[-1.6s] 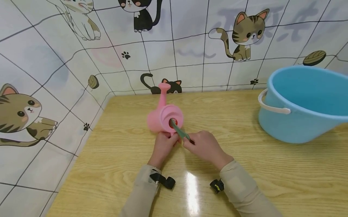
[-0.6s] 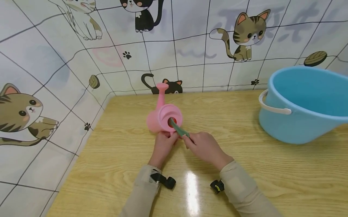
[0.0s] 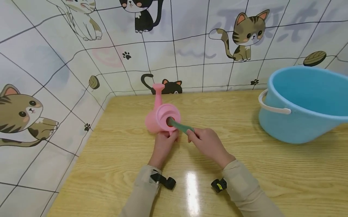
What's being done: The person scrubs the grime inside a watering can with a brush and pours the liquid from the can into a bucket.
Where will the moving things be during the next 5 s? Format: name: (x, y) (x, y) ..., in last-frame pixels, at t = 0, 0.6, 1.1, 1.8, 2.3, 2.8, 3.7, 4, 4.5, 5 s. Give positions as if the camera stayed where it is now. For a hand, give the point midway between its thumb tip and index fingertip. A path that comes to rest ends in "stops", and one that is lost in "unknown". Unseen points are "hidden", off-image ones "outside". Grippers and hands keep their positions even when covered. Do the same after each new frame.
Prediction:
right hand: (190, 137) (199, 128) (199, 128) (189, 139) (189, 140) (190, 140) (192, 137) (188, 141) stops

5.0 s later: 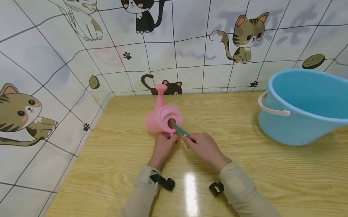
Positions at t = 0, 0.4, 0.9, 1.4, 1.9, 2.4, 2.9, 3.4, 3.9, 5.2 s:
right hand: (188, 143) (188, 143) (188, 142) (192, 135) (190, 136) (188, 143) (187, 143) (188, 145) (188, 145) (194, 134)

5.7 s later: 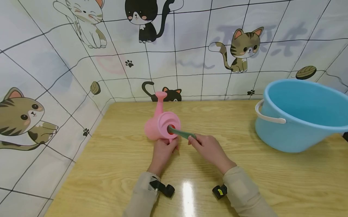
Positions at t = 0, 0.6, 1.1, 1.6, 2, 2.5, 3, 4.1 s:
right hand: (191, 143) (189, 146) (189, 147) (184, 152) (186, 149) (188, 148) (187, 149) (197, 137)

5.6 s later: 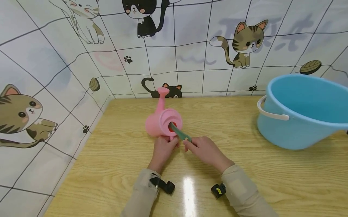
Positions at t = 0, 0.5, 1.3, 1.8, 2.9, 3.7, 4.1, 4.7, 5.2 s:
right hand: (187, 147) (188, 147) (192, 141) (196, 139) (193, 143) (191, 145) (191, 145) (195, 143) (191, 145)

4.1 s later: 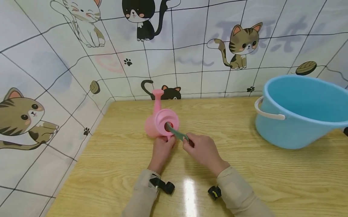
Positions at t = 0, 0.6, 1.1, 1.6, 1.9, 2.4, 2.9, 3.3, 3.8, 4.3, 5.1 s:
green brush: (179, 134) (181, 133) (181, 135) (180, 135) (180, 134) (180, 135) (180, 134) (180, 135) (180, 135) (183, 129) (184, 129)
right hand: (190, 144) (194, 142) (191, 144) (190, 145) (190, 145) (189, 145) (189, 145) (189, 145) (189, 145) (194, 136) (195, 134)

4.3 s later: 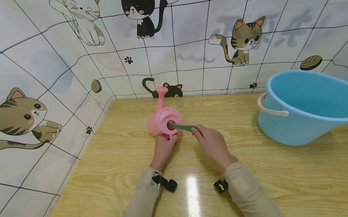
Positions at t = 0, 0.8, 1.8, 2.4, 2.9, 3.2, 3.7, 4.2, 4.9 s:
green brush: (185, 127) (186, 127) (184, 129) (184, 129) (184, 129) (183, 129) (184, 127) (179, 133) (176, 133)
right hand: (195, 134) (197, 132) (196, 136) (196, 136) (195, 136) (195, 136) (194, 132) (186, 140) (184, 144)

